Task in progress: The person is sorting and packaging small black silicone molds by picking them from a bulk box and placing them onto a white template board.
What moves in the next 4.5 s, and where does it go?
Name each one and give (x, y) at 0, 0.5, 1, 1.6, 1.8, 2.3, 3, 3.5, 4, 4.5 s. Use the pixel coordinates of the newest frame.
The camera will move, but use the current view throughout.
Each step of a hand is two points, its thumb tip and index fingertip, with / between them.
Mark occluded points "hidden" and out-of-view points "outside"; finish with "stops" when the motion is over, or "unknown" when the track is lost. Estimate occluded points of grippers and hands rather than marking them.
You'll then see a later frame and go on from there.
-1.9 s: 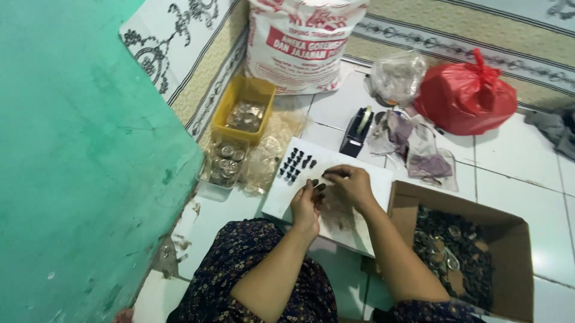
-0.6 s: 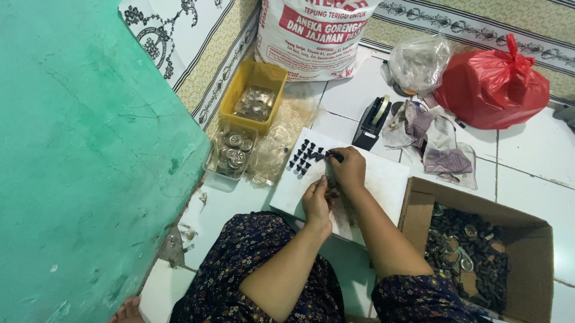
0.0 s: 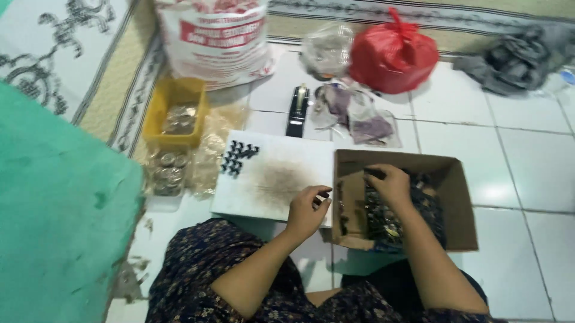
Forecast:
short black stick tool: (376, 173) (420, 214) (413, 208) (405, 201) (415, 196) (419, 200) (380, 215) (347, 210) (332, 202) (312, 188)
small black silicone mold: hidden hidden hidden (392, 201) (394, 200) (387, 196) (356, 212) (334, 213) (322, 207) (304, 191)
left hand: (329, 200)/(330, 190) (397, 225)/(396, 220) (383, 209)/(382, 209) (397, 207)/(394, 198) (399, 200)/(391, 195) (387, 195)/(384, 196) (349, 208)/(347, 210) (329, 209)/(331, 214) (316, 204)/(318, 208) (299, 186)/(305, 189)
right hand: (369, 174)/(369, 165) (410, 219)/(413, 213) (401, 210)/(396, 205) (402, 203)/(401, 198) (406, 198)/(406, 193) (406, 197)/(409, 192) (368, 214)/(368, 211) (341, 216)/(339, 208) (325, 209)/(323, 203) (308, 192)/(307, 184)

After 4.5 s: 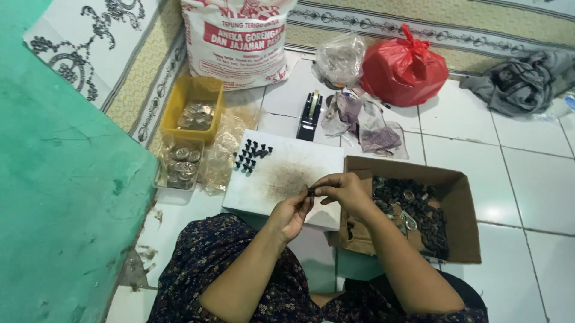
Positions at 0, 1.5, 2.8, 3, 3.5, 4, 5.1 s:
short black stick tool: (319, 189) (272, 159) (414, 224) hidden hidden hidden (352, 198)
small black silicone mold: (311, 192) (259, 156) stops
small black silicone mold: hidden hidden hidden hidden hidden (390, 205) (326, 200)
left hand: (306, 187)/(311, 190) (260, 175)/(266, 176) (388, 225)/(390, 220) (386, 216)/(387, 215) (387, 203)/(383, 197) (391, 207)/(391, 205) (328, 203)/(328, 196)
right hand: (315, 193)/(314, 185) (266, 161)/(267, 155) (409, 230)/(408, 225) (405, 222)/(402, 213) (396, 214)/(392, 209) (407, 208)/(404, 206) (344, 199)/(343, 190)

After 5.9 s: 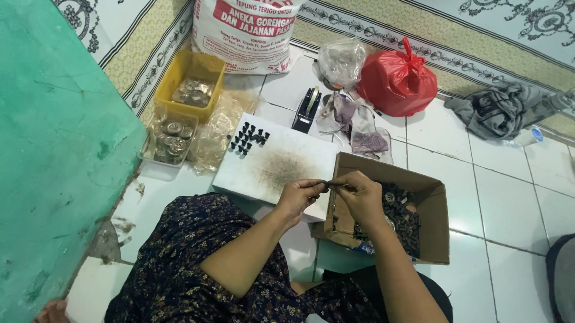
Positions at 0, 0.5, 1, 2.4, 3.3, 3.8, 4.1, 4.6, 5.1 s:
short black stick tool: (341, 186) (338, 182) (321, 172) (269, 150) (417, 220) hidden hidden hidden (390, 207)
small black silicone mold: (325, 186) (329, 188) (313, 175) (260, 147) (255, 148) stops
left hand: (327, 184)/(325, 182) (329, 187)/(327, 185) (313, 174)/(311, 172) (258, 161)/(258, 156) (386, 225)/(389, 223) (374, 225)/(379, 221) (373, 223)/(373, 218) (374, 209)/(374, 204) (371, 206)/(370, 204)
right hand: (335, 184)/(332, 179) (331, 191)/(333, 184) (315, 176)/(317, 169) (264, 151)/(265, 145) (406, 221)/(408, 215) (387, 227)/(383, 230) (389, 226)/(385, 228) (384, 224)/(381, 222) (384, 210)/(383, 205)

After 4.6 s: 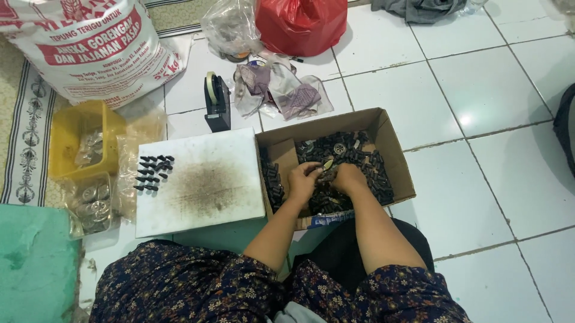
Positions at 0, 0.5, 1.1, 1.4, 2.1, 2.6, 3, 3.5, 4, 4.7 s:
short black stick tool: hidden (329, 163) (342, 160) (341, 157) (240, 191) (227, 198) (230, 198) (216, 193) (166, 192) (163, 181)
small black silicone mold: hidden (315, 168) (313, 170) (305, 171) (236, 191) (231, 193) (233, 196) (225, 194) (170, 201) (164, 179)
left hand: (321, 169)/(320, 164) (317, 167)/(317, 165) (321, 173)/(319, 165) (303, 175)/(298, 168) (227, 198)/(232, 189) (226, 197)/(232, 190) (226, 199)/(230, 193) (218, 198)/(222, 192) (149, 204)/(155, 202) (149, 206)/(150, 199)
right hand: (337, 180)/(335, 179) (324, 169)/(322, 164) (335, 159)/(339, 158) (328, 161)/(337, 157) (230, 200)/(233, 188) (219, 198)/(212, 195) (224, 204)/(220, 198) (211, 205)/(209, 195) (158, 201)/(162, 192) (157, 184)/(157, 179)

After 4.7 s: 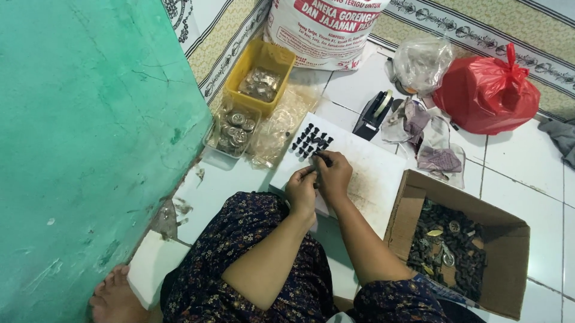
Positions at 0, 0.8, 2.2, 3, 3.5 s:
short black stick tool: (324, 159) (358, 177) hidden (454, 243) hidden
left hand: (316, 174)/(316, 169) (349, 186)/(347, 181) (424, 235)/(426, 234) (448, 234)/(449, 225) (442, 233)/(435, 225)
right hand: (318, 158)/(320, 154) (350, 179)/(353, 172) (446, 248)/(444, 242) (450, 246)/(449, 241) (443, 247)/(443, 242)

